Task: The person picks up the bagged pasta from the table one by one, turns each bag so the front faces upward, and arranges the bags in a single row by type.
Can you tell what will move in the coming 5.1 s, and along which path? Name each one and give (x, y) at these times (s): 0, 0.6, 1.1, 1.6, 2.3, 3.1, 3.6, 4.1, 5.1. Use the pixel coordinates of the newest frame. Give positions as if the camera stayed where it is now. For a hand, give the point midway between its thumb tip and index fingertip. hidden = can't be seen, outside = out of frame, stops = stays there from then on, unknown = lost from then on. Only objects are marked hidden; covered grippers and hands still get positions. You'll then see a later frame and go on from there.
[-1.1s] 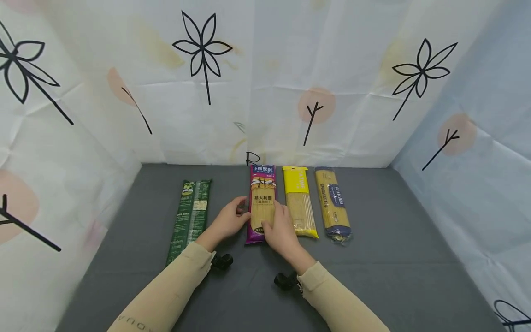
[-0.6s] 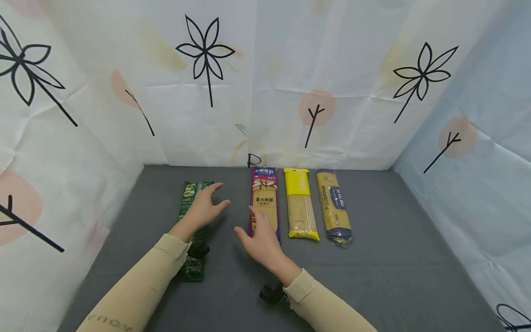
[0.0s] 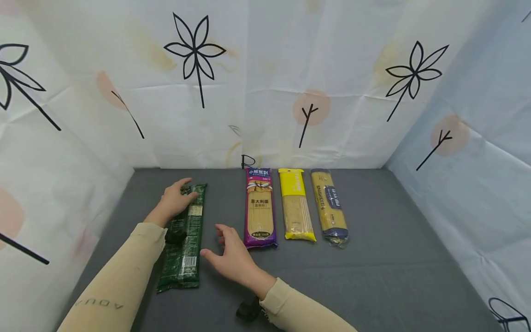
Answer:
green spaghetti bag with red label: (185, 234) (185, 234) (193, 241) (193, 241) (210, 228) (226, 226) (235, 213) (239, 188) (229, 193)
left hand: (192, 187) (191, 193) (192, 196) (191, 196) (197, 173) (211, 170) (223, 173) (227, 174) (218, 181)
right hand: (205, 238) (198, 249) (199, 255) (198, 256) (217, 238) (229, 236) (240, 220) (254, 209) (245, 220)

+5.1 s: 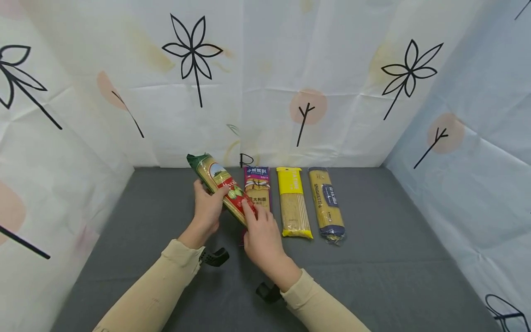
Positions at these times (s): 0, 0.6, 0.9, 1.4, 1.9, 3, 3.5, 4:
green spaghetti bag with red label: (225, 190) (223, 194) (225, 200) (229, 204) (234, 208) (221, 209) stops
left hand: (215, 179) (207, 177) (210, 176) (216, 182) (229, 195) (211, 211) (207, 213) (209, 215)
right hand: (241, 217) (242, 215) (245, 215) (242, 221) (244, 222) (224, 225) stops

